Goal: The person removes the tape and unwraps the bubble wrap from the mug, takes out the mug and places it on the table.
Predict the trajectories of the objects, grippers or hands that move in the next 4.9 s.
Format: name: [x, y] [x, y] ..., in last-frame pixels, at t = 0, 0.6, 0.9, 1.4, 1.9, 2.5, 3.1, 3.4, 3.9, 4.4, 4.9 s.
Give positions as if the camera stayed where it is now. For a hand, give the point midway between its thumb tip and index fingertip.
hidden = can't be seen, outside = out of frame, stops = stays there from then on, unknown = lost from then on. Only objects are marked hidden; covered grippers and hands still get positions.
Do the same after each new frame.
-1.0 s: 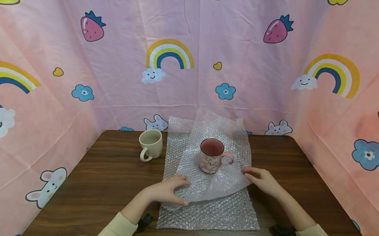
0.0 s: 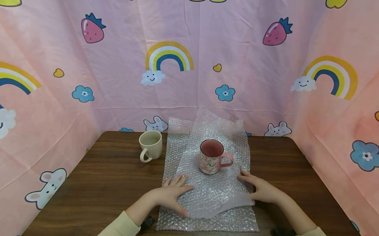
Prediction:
left hand: [186, 198] [186, 199] [187, 200] [187, 200] [187, 199] [187, 187] [188, 168] [192, 160] [198, 155] [199, 153] [202, 153]
right hand: [234, 186] [233, 192] [233, 198] unknown

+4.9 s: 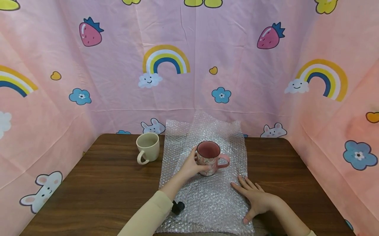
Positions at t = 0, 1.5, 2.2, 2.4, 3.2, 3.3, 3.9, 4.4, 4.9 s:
pink patterned mug: [208, 158] [206, 156] [201, 154] [199, 155] [191, 157] [189, 158] [177, 160] [167, 162] [158, 166]
left hand: [199, 155] [200, 153] [195, 151] [193, 152] [185, 156] [183, 157] [171, 158] [160, 160] [150, 163]

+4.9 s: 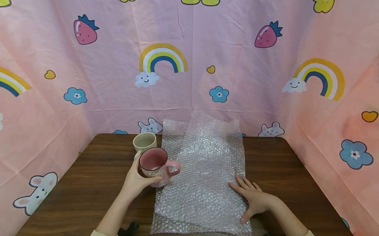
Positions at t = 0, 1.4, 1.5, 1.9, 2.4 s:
pink patterned mug: [155, 167] [130, 174] [128, 174] stops
left hand: [147, 164] [122, 171] [121, 172] stops

